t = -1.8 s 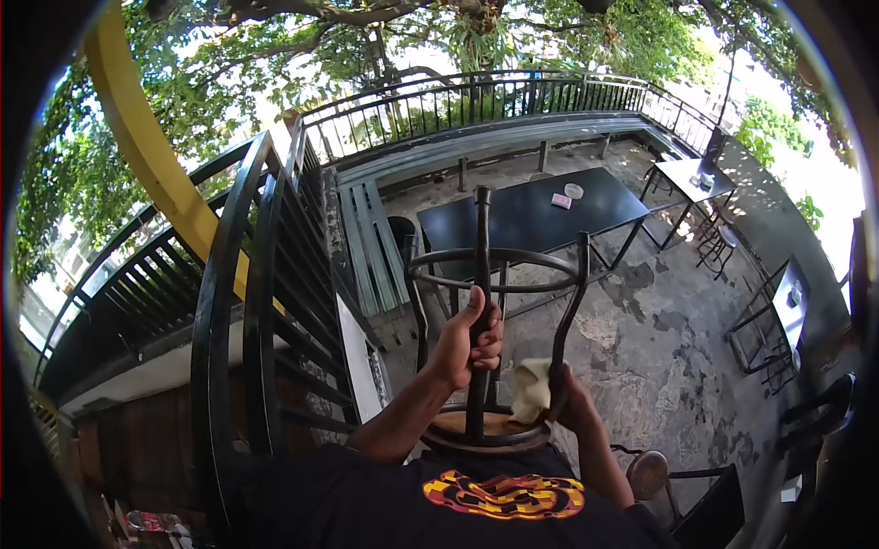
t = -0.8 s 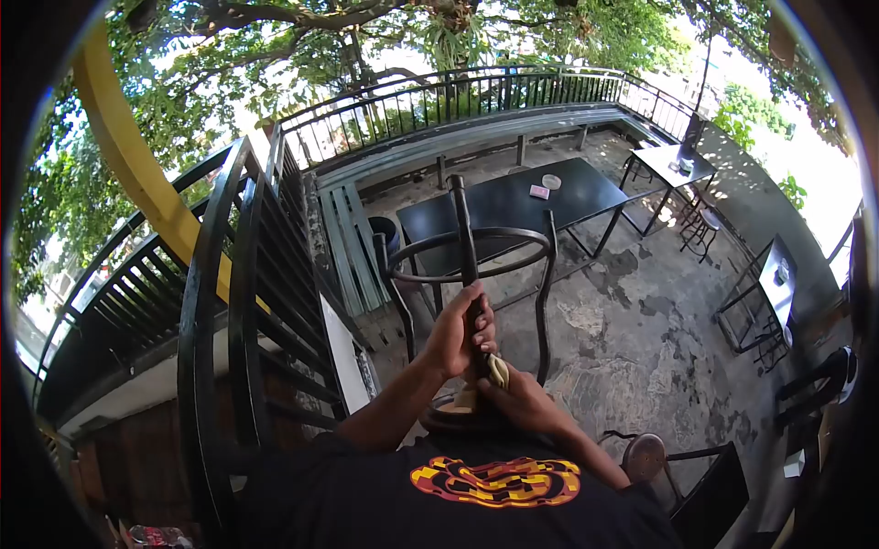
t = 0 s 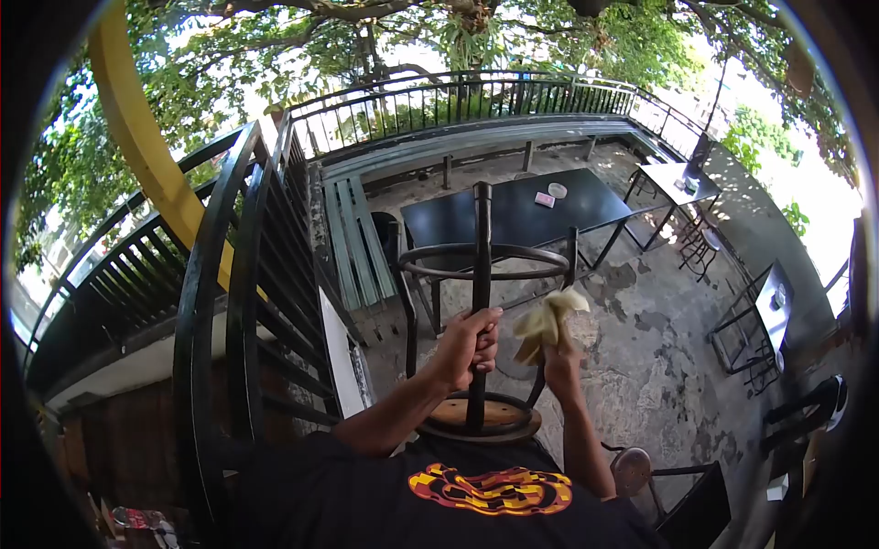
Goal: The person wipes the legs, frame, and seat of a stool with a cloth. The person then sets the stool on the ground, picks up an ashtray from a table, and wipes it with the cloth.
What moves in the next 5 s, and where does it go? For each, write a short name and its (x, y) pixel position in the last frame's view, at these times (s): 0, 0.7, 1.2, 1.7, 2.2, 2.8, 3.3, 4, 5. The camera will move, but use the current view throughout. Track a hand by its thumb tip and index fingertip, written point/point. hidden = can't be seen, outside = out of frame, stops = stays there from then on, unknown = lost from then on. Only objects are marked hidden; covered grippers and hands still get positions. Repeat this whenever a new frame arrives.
round brown stool with black metal legs: (483, 336) (488, 335) (486, 328) (481, 331) (504, 330) (479, 327) (499, 333) (500, 331) (512, 342)
pale yellow cloth: (548, 324) (570, 289) (554, 386) (533, 366) (538, 389) (505, 387) (581, 288) (597, 332) (532, 398)
left hand: (497, 310)/(484, 328) (499, 313)/(482, 330) (492, 305)/(474, 322) (493, 309)/(473, 327) (468, 291)/(460, 302) (477, 294)/(497, 322) (480, 294)/(499, 329) (479, 293)/(495, 327) (469, 287)/(484, 315)
right hand: (549, 340)/(554, 313) (572, 310)/(562, 307) (578, 396)/(569, 386) (556, 367)/(544, 368) (564, 379)/(550, 383) (499, 393)/(501, 394) (575, 303)/(571, 299) (610, 338)/(600, 333) (570, 384)/(549, 389)

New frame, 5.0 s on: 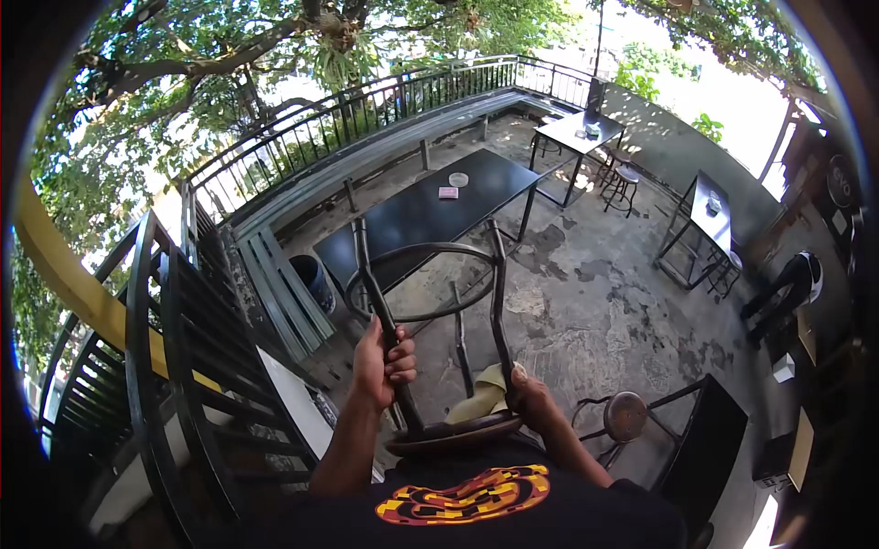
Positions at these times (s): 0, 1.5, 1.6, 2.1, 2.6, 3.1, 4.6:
round brown stool with black metal legs: (439, 350) (453, 357) (453, 357) (408, 334) (411, 322) (430, 316) (437, 348)
pale yellow cloth: (483, 394) (541, 301) (510, 293) (413, 370) (485, 299) (429, 343) (467, 301)
left hand: (377, 313)/(399, 336) (429, 329)/(439, 332) (437, 333)/(446, 335) (359, 305)/(397, 306) (380, 324)/(386, 302) (370, 333)/(396, 320) (372, 349)/(415, 322)
right hand: (515, 369)/(498, 380) (543, 299)/(531, 305) (512, 303)/(504, 303) (435, 411)/(412, 396) (480, 327)/(481, 307) (433, 397)/(410, 375) (417, 345)/(405, 309)

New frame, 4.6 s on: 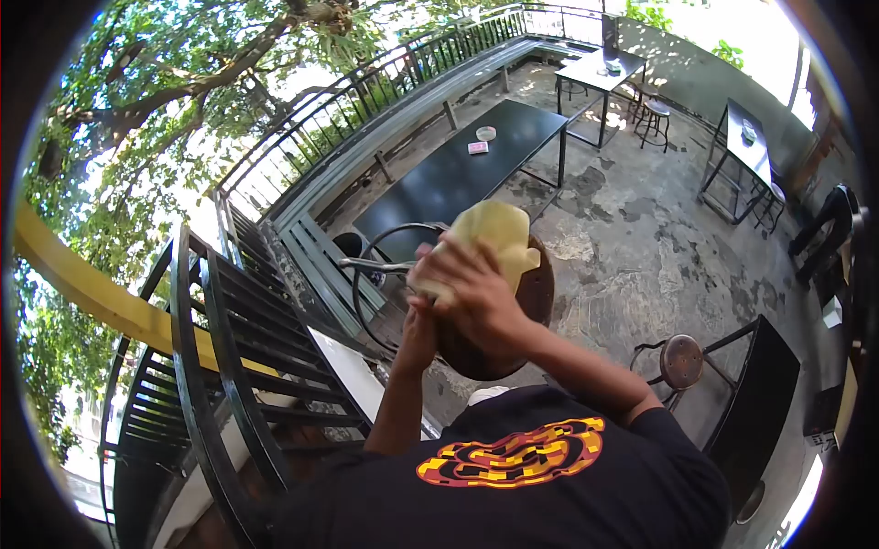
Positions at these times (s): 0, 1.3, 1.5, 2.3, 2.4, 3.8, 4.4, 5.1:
round brown stool with black metal legs: (467, 299) (490, 304) (497, 309) (497, 291) (489, 286) (500, 310) (513, 305) (559, 258)
pale yellow cloth: (488, 247) (559, 349) (574, 346) (477, 352) (491, 363) (578, 324) (571, 293) (563, 267)
left hand: (399, 307)/(444, 276) (495, 336)/(490, 297) (501, 339)/(496, 300) (424, 302)/(473, 298) (431, 296)/(465, 284) (492, 323)/(486, 290) (467, 308)/(457, 288) (442, 247)/(442, 245)
right hand: (442, 298)/(425, 263) (572, 271)/(555, 276) (586, 269)/(565, 275) (505, 392)/(477, 383) (520, 384)/(500, 388) (574, 258)/(551, 263) (561, 252)/(544, 257) (557, 215)/(559, 227)

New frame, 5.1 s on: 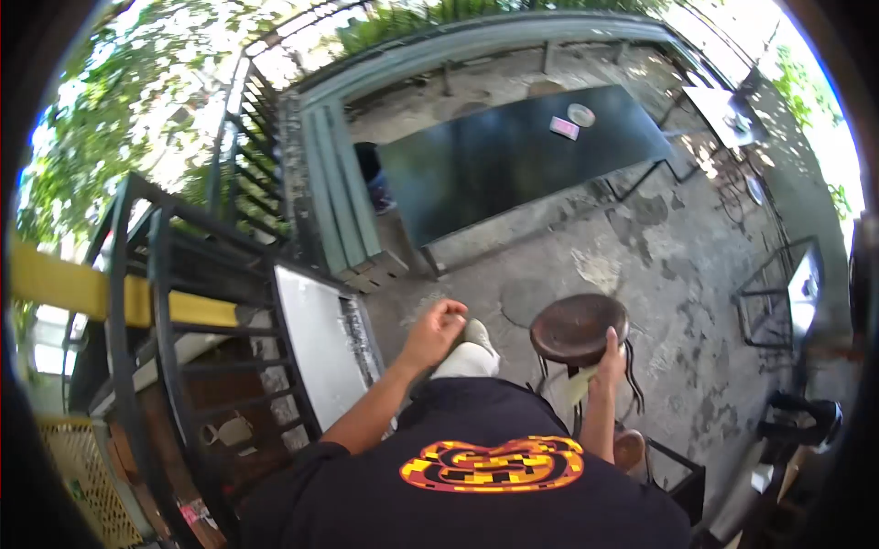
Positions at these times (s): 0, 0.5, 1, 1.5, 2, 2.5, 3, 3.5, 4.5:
round brown stool with black metal legs: (582, 340) (628, 271) (604, 241) (602, 225) (606, 242) (605, 283) stops
pale yellow cloth: (578, 386) (627, 305) (607, 247) (601, 236) (608, 258) (599, 295) (597, 232) (518, 155) (503, 400)
round clear glass ashtray: (581, 115) (581, 115) (581, 115) (581, 115) (581, 117) (590, 123) (563, 148) (518, 183) (489, 418)
left hand: (460, 318)/(463, 309) (526, 212)/(524, 209) (541, 184)/(536, 183) (595, 121)/(596, 113) (585, 123)/(586, 119) (595, 123)/(592, 120) (560, 133)/(562, 139) (518, 177)/(524, 165) (477, 462)/(480, 447)
right hand: (611, 329)/(604, 331) (656, 260)/(647, 271) (627, 217)/(620, 228) (622, 221)/(611, 231) (622, 240)/(617, 257) (611, 288)/(610, 291) (605, 226)/(600, 231) (522, 173)/(524, 153) (519, 401)/(509, 384)

